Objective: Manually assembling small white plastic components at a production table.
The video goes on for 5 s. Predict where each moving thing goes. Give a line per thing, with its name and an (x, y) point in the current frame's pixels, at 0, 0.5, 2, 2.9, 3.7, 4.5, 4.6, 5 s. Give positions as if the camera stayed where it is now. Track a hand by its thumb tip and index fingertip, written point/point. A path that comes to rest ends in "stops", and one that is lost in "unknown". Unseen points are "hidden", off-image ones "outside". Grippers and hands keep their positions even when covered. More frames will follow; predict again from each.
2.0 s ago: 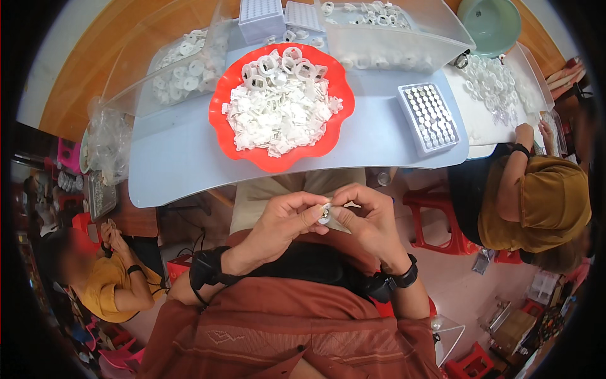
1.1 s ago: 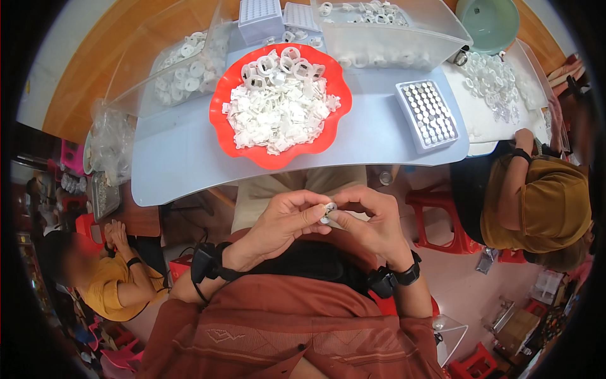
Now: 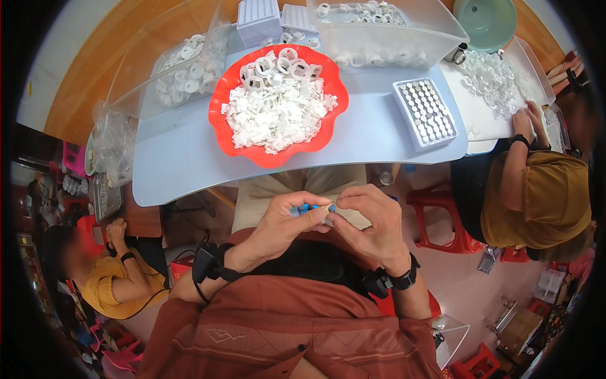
round white plastic housing: (329, 214) (325, 205) (275, 193) (270, 189) (274, 193) (284, 198) (287, 200) (294, 204)
small white plastic cover: hidden hidden (285, 121) (281, 127) (275, 191) (286, 195) (288, 196) (296, 202)
left hand: (322, 211)/(330, 204) (320, 208)/(330, 201) (261, 191)/(280, 181) (255, 186)/(273, 175) (260, 189)/(280, 179) (272, 195)/(288, 184) (275, 195)/(291, 186) (282, 200)/(298, 191)
right hand: (337, 215)/(342, 204) (325, 222)/(327, 208) (290, 124)/(289, 119) (293, 139)/(280, 131) (283, 195)/(278, 185) (295, 199)/(292, 190) (293, 200)/(296, 191) (297, 202)/(303, 196)

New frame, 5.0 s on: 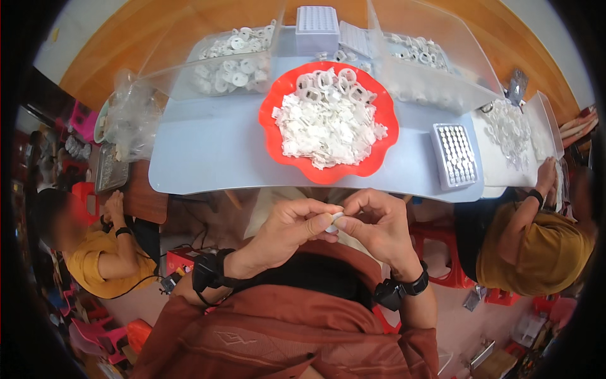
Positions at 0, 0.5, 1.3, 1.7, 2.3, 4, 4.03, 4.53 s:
round white plastic housing: (334, 223) (280, 193) hidden hidden hidden hidden hidden hidden
round white plastic housing: (366, 97) (366, 97) (366, 97) (366, 97) (371, 98) (320, 173) (321, 174) (326, 183)
small white plastic cover: (336, 221) (282, 192) hidden hidden hidden hidden hidden hidden
left hand: (324, 217)/(338, 211) (272, 199)/(282, 184) (227, 107)/(224, 90) (263, 146)/(262, 131) (269, 151)/(270, 139) (303, 175)/(314, 164) (302, 174)/(314, 164) (305, 179)/(318, 170)
right hand: (339, 221)/(344, 216) (349, 226)/(349, 216) (351, 226)/(349, 215) (367, 185)/(366, 173) (373, 107)/(374, 97) (331, 167)/(321, 156) (332, 168)/(322, 157) (335, 180)/(324, 164)

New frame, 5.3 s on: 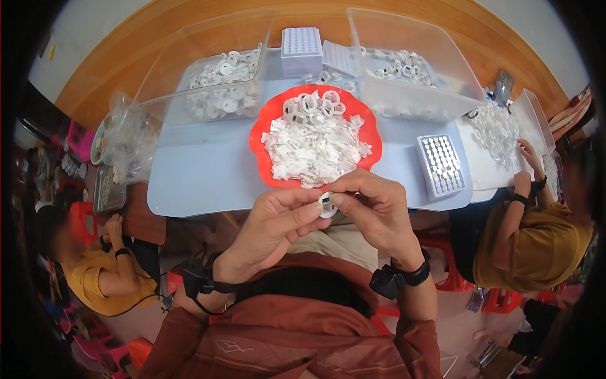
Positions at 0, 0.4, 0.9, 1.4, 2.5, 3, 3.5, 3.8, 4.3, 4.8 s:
round white plastic housing: (327, 205) (330, 208) (330, 209) (331, 209) (328, 202) (321, 201) (320, 203) (321, 209) (326, 218) (322, 215)
silver button cell battery: hidden hidden hidden hidden (401, 198) (329, 204) (323, 206) (324, 209) (325, 215) (321, 214)
left hand: (313, 207)/(327, 196) (315, 204)/(330, 198) (313, 207)/(326, 198) (315, 207)/(327, 198) (311, 200)/(323, 190) (306, 200)/(317, 189) (308, 210)/(318, 196) (311, 218)/(320, 203) (310, 217)/(325, 205) (308, 216)/(319, 205)
right hand: (336, 200)/(332, 190) (338, 202)/(338, 192) (443, 181)/(444, 171) (447, 179)/(446, 175) (407, 199)/(407, 192) (340, 211)/(337, 202) (331, 215)/(332, 207) (331, 217)/(333, 211) (348, 216)/(353, 212) (445, 189)/(447, 184)

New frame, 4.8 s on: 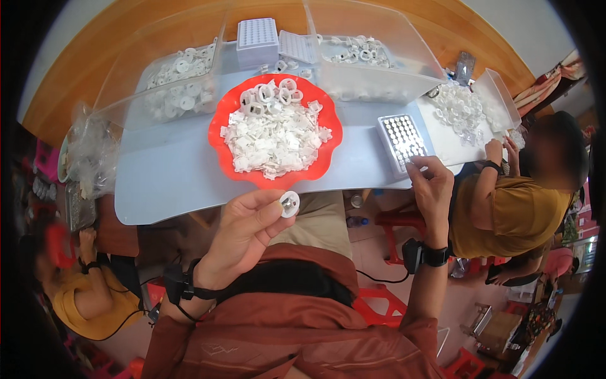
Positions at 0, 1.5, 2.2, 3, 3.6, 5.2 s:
round white plastic housing: (289, 204) (299, 203) (298, 200) (295, 200) (297, 203) (296, 214)
silver button cell battery: hidden (359, 190) (304, 201) (298, 204) hidden (296, 216)
left hand: (274, 206)/(285, 194) (283, 206)/(295, 192) (284, 204)/(292, 189) (288, 212)/(291, 193) (293, 216)/(294, 194) (286, 224)/(294, 205)
right hand: (410, 167)/(412, 162) (365, 195)/(365, 184) (313, 210)/(310, 199) (305, 211)/(304, 203) (308, 211)/(308, 206) (302, 219)/(306, 208)

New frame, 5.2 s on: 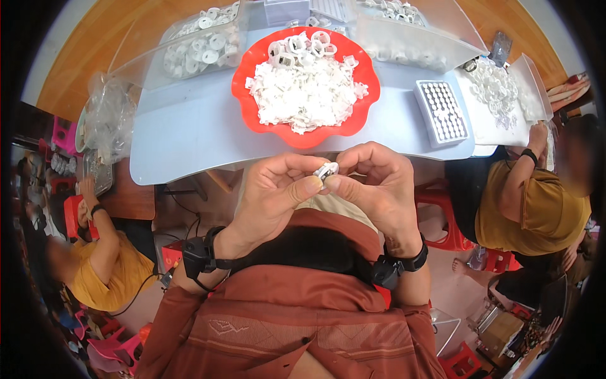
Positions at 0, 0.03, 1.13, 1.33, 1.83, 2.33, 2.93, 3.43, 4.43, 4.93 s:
round white plastic housing: (326, 172) (326, 173) (327, 178) (326, 177) (322, 176) (310, 176) (300, 176) (294, 166) (299, 162) (295, 152)
silver button cell battery: (326, 175) (326, 176) hidden hidden hidden hidden hidden hidden hidden (292, 153)
small white plastic cover: hidden hidden hidden hidden hidden hidden hidden hidden (321, 100) (310, 145)
left hand: (314, 184)/(324, 163) (314, 184)/(324, 163) (323, 192)/(325, 174) (323, 197)/(325, 171) (319, 193)/(323, 169) (304, 190)/(310, 169) (296, 190)/(301, 169) (287, 179)/(293, 161) (285, 169)/(294, 152) (276, 157)/(286, 139)
right hand: (332, 179)/(338, 167) (331, 179)/(337, 168) (336, 186)/(342, 173) (338, 184)/(349, 169) (333, 184)/(339, 177) (339, 128)/(340, 112) (324, 94)/(323, 92) (331, 94)/(327, 91) (327, 102)/(319, 94) (318, 147)/(312, 139)

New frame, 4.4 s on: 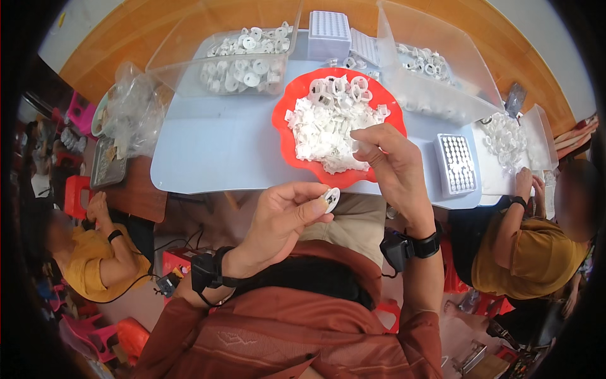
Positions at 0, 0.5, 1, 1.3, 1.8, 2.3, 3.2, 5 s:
round white plastic housing: (330, 199) (328, 189) (333, 194) (336, 192) (340, 193) (346, 204) (324, 181) hidden
small white plastic cover: (356, 145) (344, 185) (338, 191) (341, 190) (343, 191) (349, 201) (326, 179) hidden
left hand: (317, 204)/(327, 189) (311, 191)/(322, 177) (318, 198)/(327, 182) (322, 197)/(332, 180) (324, 199)/(336, 181) (333, 208)/(344, 196) (314, 190)/(323, 170) (280, 131)/(280, 120)
right hand: (362, 148)/(356, 139) (350, 189)/(345, 180) (345, 197)/(342, 185) (349, 195)/(346, 187) (352, 197)/(352, 194) (351, 203)/(353, 196) (355, 211)/(354, 194) (401, 177)/(400, 165)

